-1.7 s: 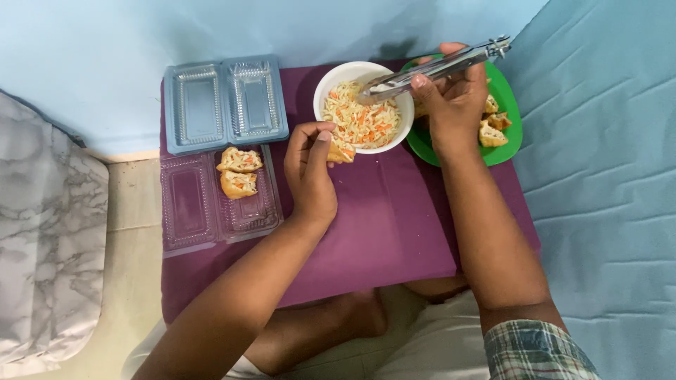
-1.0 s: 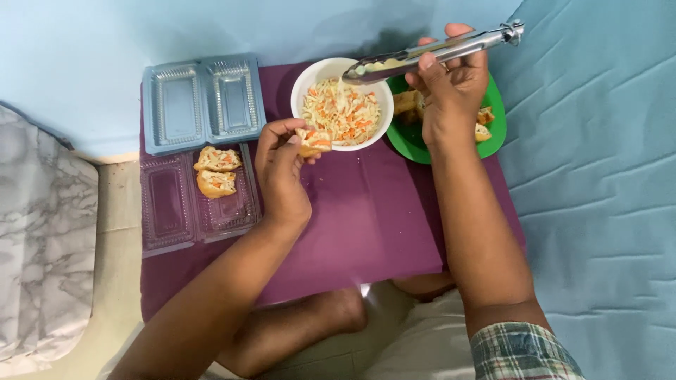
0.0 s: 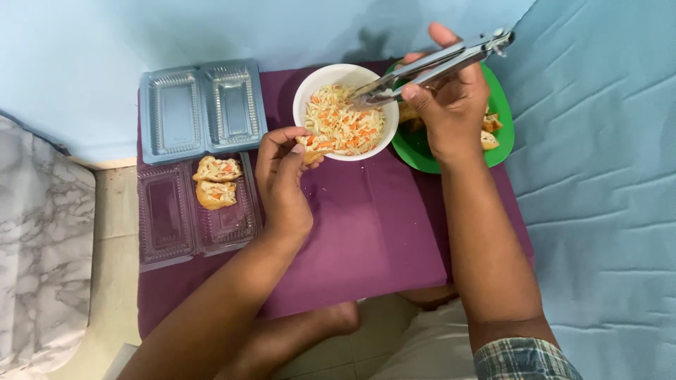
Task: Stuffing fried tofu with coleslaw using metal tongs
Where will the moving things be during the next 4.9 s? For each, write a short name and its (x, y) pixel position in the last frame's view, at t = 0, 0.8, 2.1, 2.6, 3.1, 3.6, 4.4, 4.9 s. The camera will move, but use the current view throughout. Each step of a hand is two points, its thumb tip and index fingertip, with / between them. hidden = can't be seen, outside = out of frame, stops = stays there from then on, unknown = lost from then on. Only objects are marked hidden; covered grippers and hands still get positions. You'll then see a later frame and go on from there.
metal tongs: (433, 69) (429, 70) (419, 82) (414, 86) (426, 80) (417, 85) (417, 88) (437, 74)
left hand: (298, 148)/(302, 133) (297, 147)/(301, 133) (312, 154)/(306, 127) (315, 155)/(311, 129) (312, 154)/(307, 128) (312, 154)/(307, 127) (324, 157)/(315, 139) (323, 158)/(313, 144)
right hand: (404, 87)/(436, 31) (406, 83)/(432, 43) (410, 100)/(421, 56) (401, 107)/(413, 60) (420, 96)/(433, 47) (415, 98)/(421, 48) (415, 110)/(418, 44) (440, 85)/(450, 31)

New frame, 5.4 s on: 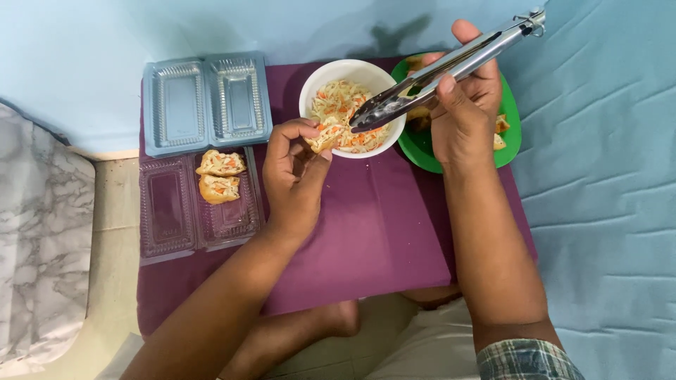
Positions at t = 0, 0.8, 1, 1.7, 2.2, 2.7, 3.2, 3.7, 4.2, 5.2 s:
metal tongs: (448, 70) (441, 74) (439, 75) (440, 77) (462, 71) (456, 71) (456, 74) (456, 74) (454, 74) (451, 76)
stuffed fried tofu piece: (326, 135) (334, 142) stops
left hand: (327, 150)/(314, 137) (336, 158)/(326, 142) (335, 157)/(326, 138) (338, 155)/(333, 139) (334, 156)/(326, 140) (334, 156)/(327, 140) (336, 159)/(334, 138) (336, 155)/(334, 131) stops
right hand: (442, 79)/(460, 27) (432, 88)/(449, 36) (428, 90)/(445, 38) (427, 96)/(443, 39) (464, 79)/(480, 26) (445, 83)/(466, 34) (440, 89)/(462, 36) (441, 92)/(464, 34) (447, 89)/(467, 29) (443, 91)/(462, 33)

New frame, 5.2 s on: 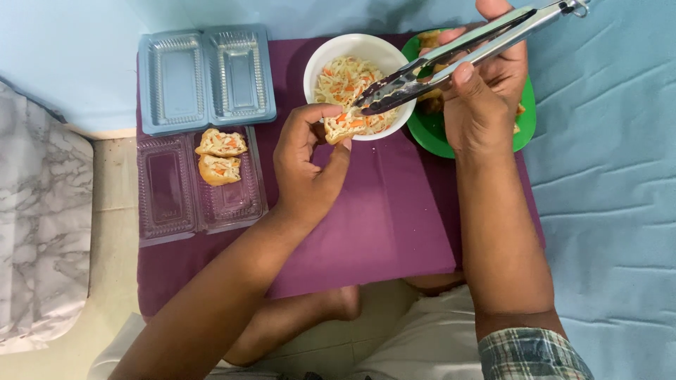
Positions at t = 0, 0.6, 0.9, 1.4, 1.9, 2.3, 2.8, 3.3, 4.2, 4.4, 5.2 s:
metal tongs: (469, 53) (469, 56) (464, 59) (465, 57) (469, 56) (467, 57) (459, 60) (453, 61) (459, 57) (471, 50) (455, 39)
stuffed fried tofu piece: (342, 127) (343, 128) (345, 131) (337, 134) (337, 134) (335, 133) (337, 131) (338, 132) (339, 132) (336, 128) (322, 124)
left hand: (344, 137)/(336, 112) (344, 139)/(342, 113) (344, 141)/(350, 117) (344, 141)/(344, 123) (342, 139)/(345, 125) (339, 140)/(342, 121) (340, 139)/(335, 114) (341, 140)/(337, 116) (342, 140)/(335, 118) (339, 136)/(328, 114) (330, 129)/(314, 109)
right hand: (460, 69)/(483, 4) (456, 72)/(480, 12) (446, 78)/(469, 14) (457, 74)/(479, 13) (476, 62)/(497, 15) (478, 61)/(496, 16) (455, 72)/(478, 24) (444, 75)/(468, 26) (445, 75)/(468, 19) (465, 57)/(491, 10) (423, 54)/outside

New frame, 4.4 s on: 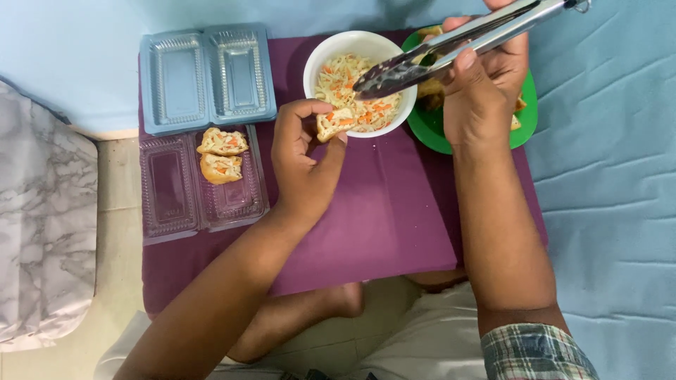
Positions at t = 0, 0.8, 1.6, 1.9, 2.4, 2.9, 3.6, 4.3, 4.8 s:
metal tongs: (469, 44) (453, 34) (444, 36) (445, 25) (441, 24) (425, 34) (413, 41) stops
stuffed fried tofu piece: (335, 125) (321, 121) (319, 123) (342, 134) (328, 131) (324, 134) (325, 135) (330, 137) (331, 137)
left hand: (339, 133)/(327, 111) (329, 126)/(313, 106) (330, 130)/(311, 113) (347, 140)/(328, 119) (334, 135)/(317, 113) (329, 141)/(315, 116) (329, 146)/(321, 113) (307, 135)/(326, 113) (309, 137)/(322, 116)
right hand: (463, 52)/(489, 4) (421, 49)/outside (413, 55)/outside (427, 38)/outside (429, 34)/outside (404, 52)/outside (393, 54)/(426, 15) stops

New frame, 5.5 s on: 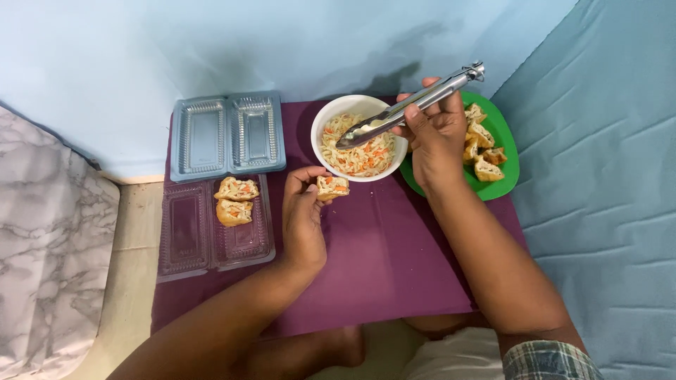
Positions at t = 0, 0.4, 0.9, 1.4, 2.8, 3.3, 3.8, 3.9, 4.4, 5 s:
metal tongs: (410, 108) (406, 115) (401, 120) (398, 124) (376, 145) (418, 112) (435, 99) (439, 99) (454, 88) (432, 105)
stuffed fried tofu piece: (333, 187) (330, 184) (329, 183) (332, 184) (315, 237) (316, 200) (336, 170) (341, 172) stops
left hand: (315, 188)/(323, 169) (312, 185)/(319, 167) (313, 182)/(317, 165) (317, 182)/(319, 167) (323, 243)/(311, 229) (326, 208)/(311, 197) (341, 177)/(326, 161) (345, 178)/(332, 163) (342, 178)/(337, 173) (341, 182)/(332, 166)
right hand: (410, 105)/(428, 83) (410, 113)/(418, 87) (400, 121)/(411, 92) (392, 131)/(404, 98) (386, 147)/(383, 112) (434, 109)/(432, 76) (454, 93)/(455, 64) (457, 92)/(458, 64) (457, 92)/(475, 55) (413, 128)/(432, 79)

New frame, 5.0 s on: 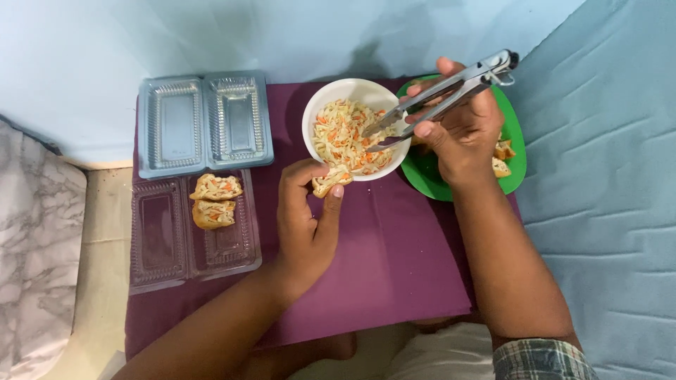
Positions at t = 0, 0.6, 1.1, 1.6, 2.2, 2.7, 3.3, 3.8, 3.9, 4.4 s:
metal tongs: (441, 99) (440, 95) (451, 86) (440, 84) (448, 78) (454, 81) (446, 103) (458, 98) (466, 94) (456, 110)
left hand: (335, 188)/(325, 170) (337, 188)/(325, 167) (338, 186)/(324, 166) (339, 187)/(327, 168) (339, 186)/(328, 168) (332, 184)/(319, 164) (341, 186)/(320, 164) (348, 185)/(319, 165) stops
right hand: (419, 126)/(444, 67) (417, 115)/(445, 68) (430, 103)/(460, 51) (425, 97)/(450, 48) (434, 89)/(457, 48) (443, 89)/(468, 50) (453, 110)/(461, 74) (460, 111)/(475, 69) (466, 108)/(482, 65) (445, 131)/(464, 82)

